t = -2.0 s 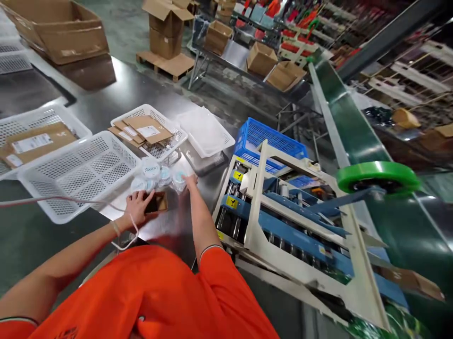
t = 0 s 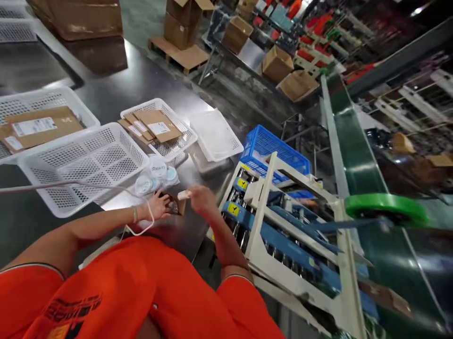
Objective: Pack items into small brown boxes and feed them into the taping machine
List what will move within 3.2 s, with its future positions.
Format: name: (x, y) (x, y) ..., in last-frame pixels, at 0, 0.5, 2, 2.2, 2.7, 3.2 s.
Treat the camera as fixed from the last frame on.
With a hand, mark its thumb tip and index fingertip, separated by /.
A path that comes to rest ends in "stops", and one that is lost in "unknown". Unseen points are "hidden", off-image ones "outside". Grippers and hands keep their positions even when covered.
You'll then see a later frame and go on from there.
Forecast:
small brown cardboard box: (176, 205) (166, 201) (177, 199) (208, 190) (240, 192) hidden
left hand: (169, 216)/(166, 216) (168, 213)/(164, 214) (170, 207)/(174, 190) (202, 194)/(204, 180) (240, 208)/(243, 184) (181, 164)/(184, 155)

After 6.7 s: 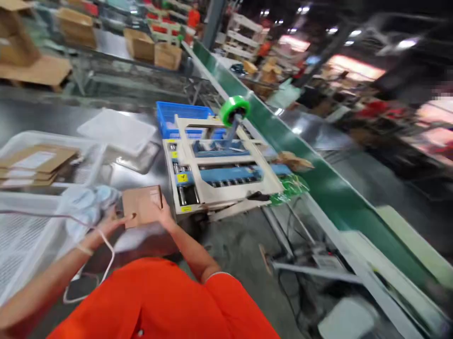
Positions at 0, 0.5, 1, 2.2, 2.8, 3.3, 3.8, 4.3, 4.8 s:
small brown cardboard box: (142, 205) (130, 228) (139, 221) (146, 220) (142, 218) (137, 213) (130, 219) (130, 225) (141, 199)
round blue-white item in clear wrap: (105, 196) (105, 196) (111, 188) hidden hidden hidden hidden hidden hidden
small bottle with white label: hidden hidden hidden hidden (130, 220) (132, 214) (116, 226) hidden hidden

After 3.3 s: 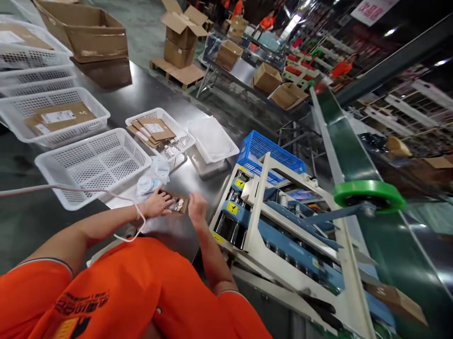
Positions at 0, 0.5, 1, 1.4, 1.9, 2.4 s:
small brown cardboard box: (175, 202) (168, 203) (165, 205) (190, 193) (243, 194) hidden
small bottle with white label: (180, 203) (166, 203) hidden hidden hidden hidden
left hand: (170, 212)/(173, 204) (157, 200)/(162, 189) unknown
right hand: (181, 202)/(180, 202) (172, 215)/(170, 215) (173, 210)/(173, 199) (191, 218)/(198, 214) (190, 224)/(195, 219) (196, 221)/(199, 219)

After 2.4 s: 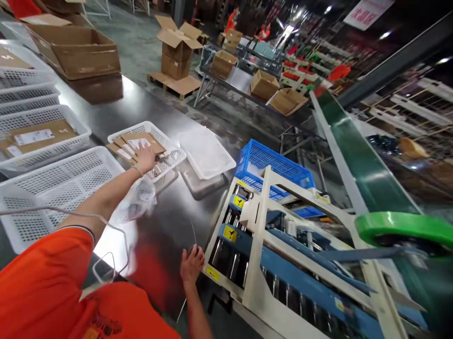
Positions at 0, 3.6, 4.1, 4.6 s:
small brown cardboard box: (145, 145) (188, 255) (186, 239) (160, 236)
left hand: (157, 162)/(154, 148) (185, 250)/(189, 246) (185, 232)/(177, 202) (146, 240)/(160, 221)
right hand: (188, 248)/(192, 244) (190, 252)/(198, 248) (191, 245)/(202, 241) (160, 233)/(164, 240)

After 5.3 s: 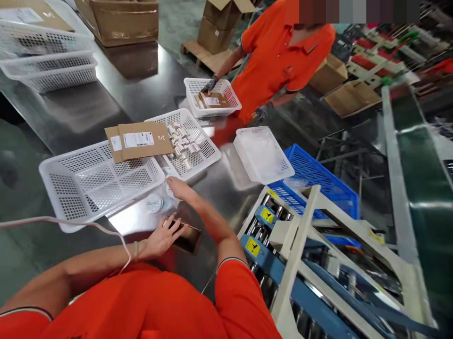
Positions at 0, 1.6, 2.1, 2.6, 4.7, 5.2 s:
small brown cardboard box: (186, 237) (189, 229) (184, 233) (180, 228) hidden hidden
left hand: (170, 239)/(187, 226) (185, 246)/(187, 241) (177, 243)/(174, 237) (178, 240)/(182, 230) unknown

